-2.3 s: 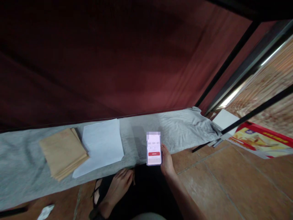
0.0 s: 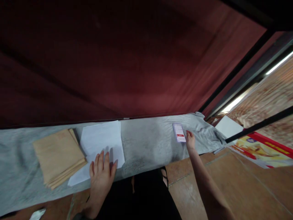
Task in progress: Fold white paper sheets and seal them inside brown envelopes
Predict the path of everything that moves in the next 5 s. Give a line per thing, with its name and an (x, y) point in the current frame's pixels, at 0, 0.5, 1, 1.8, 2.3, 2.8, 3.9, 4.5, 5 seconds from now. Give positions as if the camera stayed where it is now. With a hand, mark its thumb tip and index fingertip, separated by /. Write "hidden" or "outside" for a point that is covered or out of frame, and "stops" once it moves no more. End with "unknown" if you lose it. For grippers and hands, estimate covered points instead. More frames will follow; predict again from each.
white paper sheet: (103, 144) (103, 144) (103, 144) (141, 150) (141, 150) (141, 149) (133, 145) (141, 151) (142, 149)
left hand: (116, 163)/(110, 153) (109, 167)/(103, 158) (109, 173)/(100, 161) (139, 176)/(137, 161) (133, 179)/(141, 166) (128, 167)/(135, 162) (132, 161)/(134, 158) (157, 178)/(161, 179) (151, 159)/(151, 150)
right hand: (186, 132)/(184, 133) (129, 150)/(128, 147) (118, 153)/(117, 149) (157, 157)/(156, 157) (162, 164)/(157, 158) (159, 162)/(156, 157) (152, 147)/(143, 140) (162, 162)/(154, 158) (159, 167)/(153, 156)

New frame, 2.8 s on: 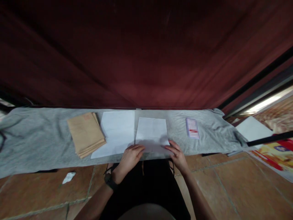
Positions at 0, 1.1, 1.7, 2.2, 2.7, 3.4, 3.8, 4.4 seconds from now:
white paper sheet: (152, 138) (145, 133) (152, 140) (153, 138) stops
left hand: (140, 152)/(146, 149) (144, 147)/(145, 145) (167, 166)/(171, 167) (161, 148)/(162, 140) (156, 135)/(157, 129) (142, 155)/(149, 146) (143, 143)/(146, 137) (134, 143)/(140, 138)
right hand: (169, 152)/(166, 147) (164, 137)/(155, 129) (171, 153)/(164, 148) (168, 157)/(163, 146) (167, 155)/(166, 142) (170, 150)/(163, 141) stops

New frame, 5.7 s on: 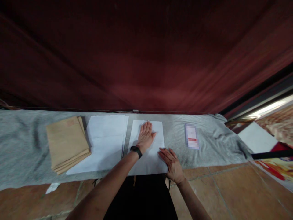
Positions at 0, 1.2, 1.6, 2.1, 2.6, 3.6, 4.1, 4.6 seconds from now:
white paper sheet: (147, 145) (147, 145) (147, 145) (147, 145) (148, 147) (148, 141) (148, 138) (148, 136)
left hand: (154, 133)/(150, 124) (144, 160)/(143, 148) (145, 173)/(151, 160) (143, 171)/(149, 159) (132, 170)/(140, 164) (133, 147)/(129, 154) (133, 140)/(131, 144) (134, 136)/(131, 139)
right hand: (163, 166)/(158, 153) (168, 164)/(159, 154) (171, 167)/(160, 156) (146, 155)/(145, 145) (171, 165)/(166, 154) (165, 148)/(164, 152) (163, 142)/(164, 145) (162, 138)/(164, 142)

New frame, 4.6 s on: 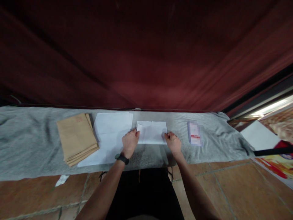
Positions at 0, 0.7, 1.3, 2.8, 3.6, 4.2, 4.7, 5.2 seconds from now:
left hand: (138, 132)/(135, 135) (139, 129)/(136, 131) (139, 128)/(136, 130) (150, 134)/(151, 128) (147, 135)/(146, 126) (153, 143)/(152, 133) (151, 144)/(152, 135) (147, 137)/(144, 129)
right hand: (166, 135)/(167, 138) (165, 131)/(167, 134) (165, 130)/(167, 131) (153, 135)/(151, 127) (157, 136)/(160, 128) (162, 137)/(166, 129) (152, 140)/(152, 133) (161, 140)/(164, 131)

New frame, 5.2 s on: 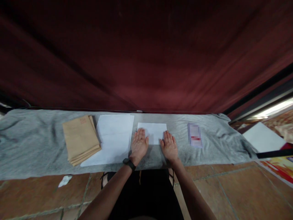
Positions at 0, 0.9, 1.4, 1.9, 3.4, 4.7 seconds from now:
left hand: (148, 138)/(145, 130) (148, 132)/(147, 124) (145, 136)/(144, 127) (151, 148)/(153, 138) (149, 151)/(148, 141) (155, 135)/(152, 126)
right hand: (161, 141)/(165, 133) (155, 133)/(157, 126) (164, 133)/(167, 127) (150, 145)/(151, 137) (159, 133)/(160, 126) (155, 148)/(155, 139)

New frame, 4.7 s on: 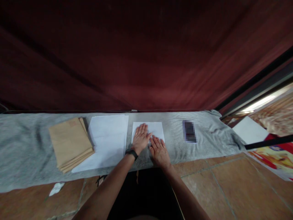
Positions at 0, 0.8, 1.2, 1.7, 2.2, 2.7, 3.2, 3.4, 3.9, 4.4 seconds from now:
white paper sheet: (148, 132) (148, 133) (147, 132) (148, 133) (147, 132) (147, 133) (148, 132) (148, 132) (148, 133) (164, 127)
left hand: (150, 134)/(147, 126) (151, 145)/(151, 136) (149, 147)/(147, 136) (148, 147)/(147, 136) (147, 145)/(147, 135) (147, 145)/(145, 135) (147, 145)/(146, 135) (147, 145)/(146, 135) (146, 145)/(146, 134) (143, 143)/(142, 134)
right hand: (151, 148)/(150, 139) (151, 148)/(150, 139) (155, 147)/(155, 138) (156, 144)/(157, 136) (157, 143)/(159, 134) (159, 142)/(159, 134) (164, 141)/(165, 134) (165, 140)/(165, 135) (161, 136)/(162, 140) (175, 128)/(174, 129)

